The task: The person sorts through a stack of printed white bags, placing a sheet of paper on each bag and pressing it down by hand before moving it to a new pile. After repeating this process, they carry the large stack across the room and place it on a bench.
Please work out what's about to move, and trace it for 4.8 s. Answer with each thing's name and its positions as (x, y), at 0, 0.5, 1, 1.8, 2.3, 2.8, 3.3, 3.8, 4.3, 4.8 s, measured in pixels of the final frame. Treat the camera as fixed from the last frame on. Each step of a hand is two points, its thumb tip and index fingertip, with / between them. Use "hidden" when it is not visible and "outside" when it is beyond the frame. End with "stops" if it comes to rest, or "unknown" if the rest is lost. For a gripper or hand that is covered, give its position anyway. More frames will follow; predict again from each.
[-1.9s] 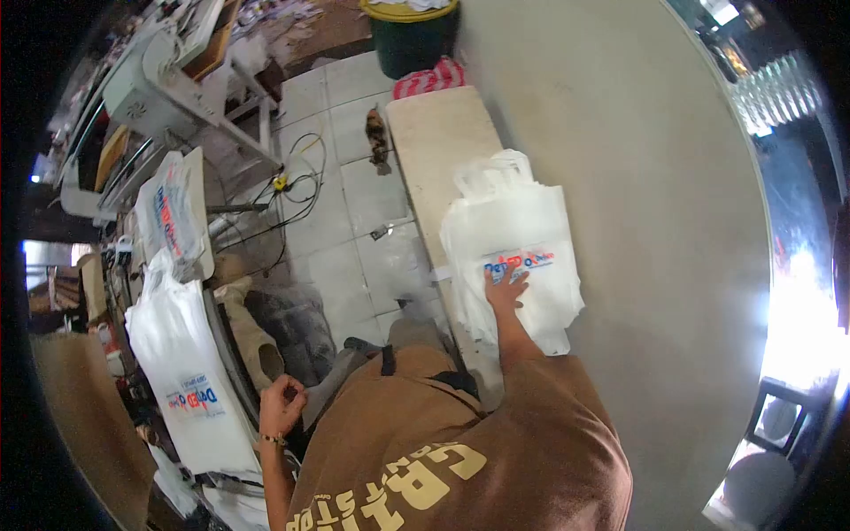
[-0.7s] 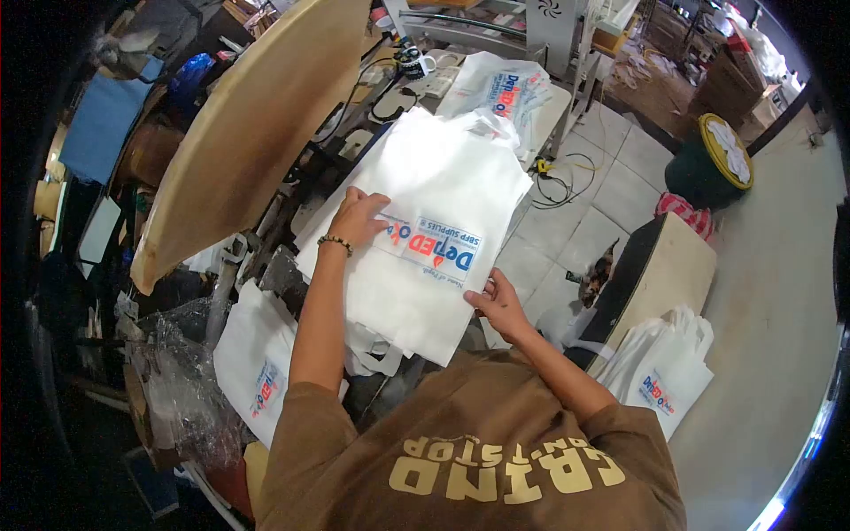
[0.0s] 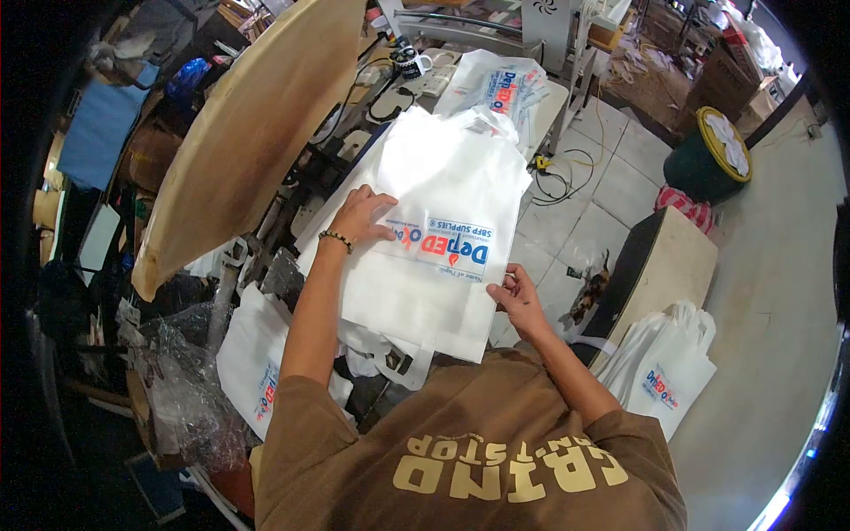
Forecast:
white printed tote bag: (425, 242) (437, 238) (422, 240) (437, 242) (510, 257) (727, 378) (661, 401) (664, 384) stops
translucent transfer film sheet: (430, 244) (442, 242) (434, 269) (476, 311) (576, 379) (649, 397) (639, 388) (632, 380) (634, 371) (587, 279)
left hand: (389, 238)/(390, 203) (398, 231)/(397, 233) (438, 308)/(444, 301) (466, 389)/(469, 387) (465, 412)/(470, 408) (535, 374)/(543, 368) (554, 357)/(558, 354) (553, 353)/(553, 350) (559, 353)/(557, 349) (522, 283)/(521, 273)
right hand: (490, 285)/(495, 269) (491, 283)/(497, 268) (490, 281)/(498, 266) (495, 279)/(501, 261) (526, 245)/(541, 227) (697, 407)/(703, 408) (640, 377)/(638, 370) (660, 369)/(645, 359) (637, 378)/(651, 384) (647, 352)/(655, 351)

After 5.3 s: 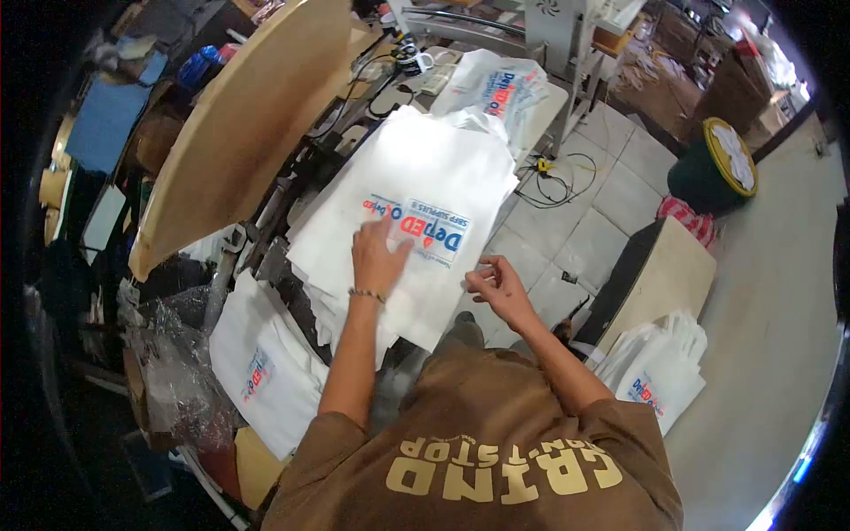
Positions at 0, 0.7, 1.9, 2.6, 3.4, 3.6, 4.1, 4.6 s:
white printed tote bag: (412, 226) (409, 226) (403, 221) (641, 192) (651, 396) (650, 393) hidden hidden
translucent transfer film sheet: (417, 226) (419, 227) (451, 318) (432, 320) (498, 380) (450, 409) (369, 434) (294, 449)
left hand: (413, 241)/(389, 211) (375, 196)/(372, 197) (414, 376)/(409, 373) (375, 359)/(384, 355) (456, 384)/(471, 381) (426, 396)/(433, 392) (350, 438)/(350, 429) (273, 458)/(270, 452)
right hand: (469, 279)/(476, 261) (464, 266)/(474, 249) (467, 251)/(476, 240) (701, 249)/(712, 238) (632, 386)/(618, 377) (616, 347)/(601, 351) (432, 294)/(448, 298) (303, 415)/(292, 406)

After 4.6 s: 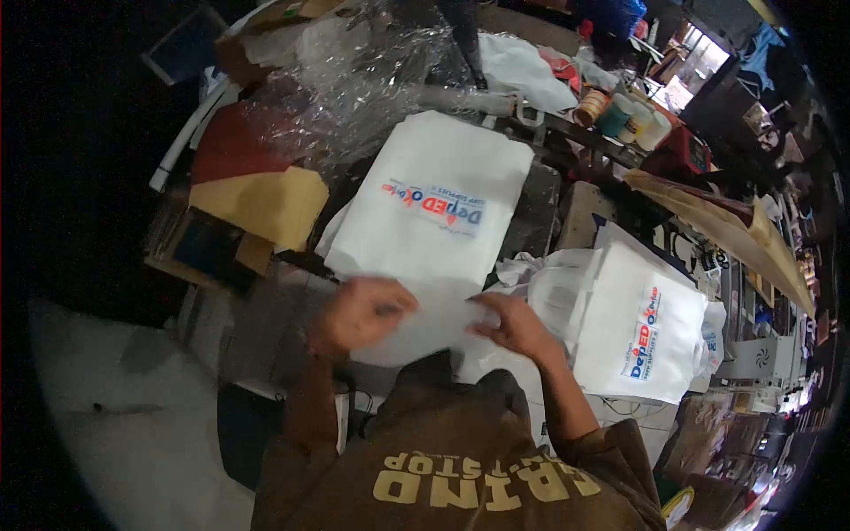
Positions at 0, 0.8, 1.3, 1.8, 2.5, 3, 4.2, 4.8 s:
translucent transfer film sheet: (422, 328) (438, 239) (369, 189) (333, 178) (316, 164) (321, 189) hidden hidden
left hand: (401, 308)/(408, 302) (395, 242)/(384, 234) (342, 211)/(339, 209) (306, 202)/(298, 196) (280, 185)/(278, 174) (288, 202)/(282, 197) (539, 259)/(550, 233) (630, 285)/(631, 243)
right hand: (473, 323)/(475, 302) (506, 223)/(507, 219) (478, 222)/(482, 222) (428, 243)/(431, 243) (427, 244)/(431, 245) (401, 233)/(407, 235) (635, 376)/(646, 390) (621, 374)/(625, 382)

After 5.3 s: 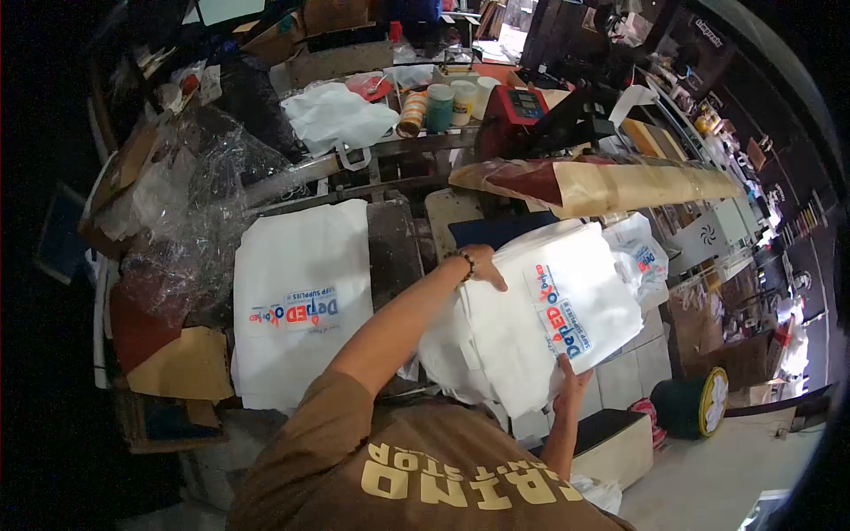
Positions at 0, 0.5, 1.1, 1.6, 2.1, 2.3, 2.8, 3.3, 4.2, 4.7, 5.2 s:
white printed tote bag: (555, 313) (526, 301) (524, 306) (504, 308) (457, 297) (444, 299) (347, 310) (334, 339) (331, 341) (313, 328) (308, 327)
translucent transfer film sheet: (558, 313) (531, 301) (528, 309) (506, 309) (460, 295) (451, 297) (347, 310) (331, 340) (303, 338) (197, 393) hidden
stack of white printed bags: (545, 319) (519, 309) (525, 304) stops
left hand: (499, 292)/(485, 265) (460, 297)/(444, 263) (513, 323)/(515, 287) (491, 328)/(481, 290) (423, 299)/(397, 266) (385, 295)/(365, 267) (287, 323)/(274, 300) (389, 334)/(377, 323) (258, 316)/(261, 322) (155, 405)/(163, 408) (279, 363)/(257, 348)
right hand: (563, 354)/(583, 349) (554, 344)/(589, 334) (545, 353)/(572, 336) (535, 347)/(552, 323) (508, 326)/(522, 299) (504, 323)/(515, 295) (415, 320)/(421, 278) (402, 336)/(391, 293) (404, 338)/(388, 310) (377, 343)/(370, 300) (363, 350)/(371, 306)

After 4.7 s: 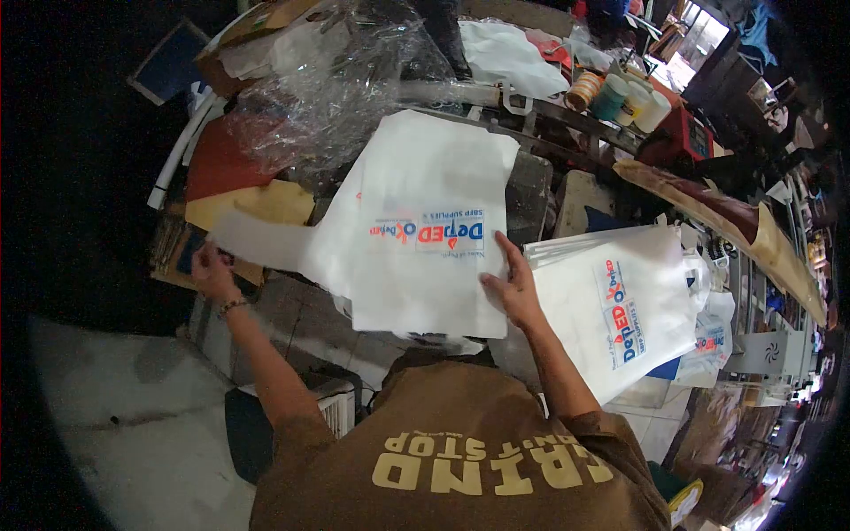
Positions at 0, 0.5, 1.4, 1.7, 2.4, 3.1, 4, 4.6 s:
white printed tote bag: (428, 232) (419, 229) (464, 234) (561, 384) (530, 489) outside outside outside
left hand: (209, 236)/(216, 244) (373, 250)/(357, 225) (404, 189)/(408, 179) (543, 274)/(549, 269) (560, 473)/(566, 463) outside outside outside
right hand: (482, 277)/(496, 234) (460, 278)/(489, 241) (557, 350)/(547, 313) (607, 449)/(613, 434) (478, 512)/(478, 514) outside outside outside

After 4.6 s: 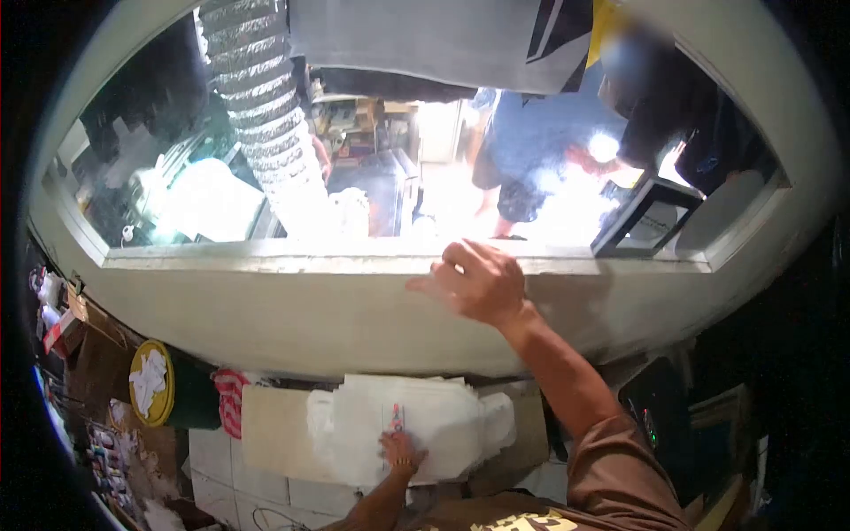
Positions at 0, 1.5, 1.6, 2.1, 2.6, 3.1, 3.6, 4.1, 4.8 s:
left hand: (420, 443)/(400, 427) outside unknown
right hand: (418, 282)/(448, 273) outside outside outside outside outside outside unknown

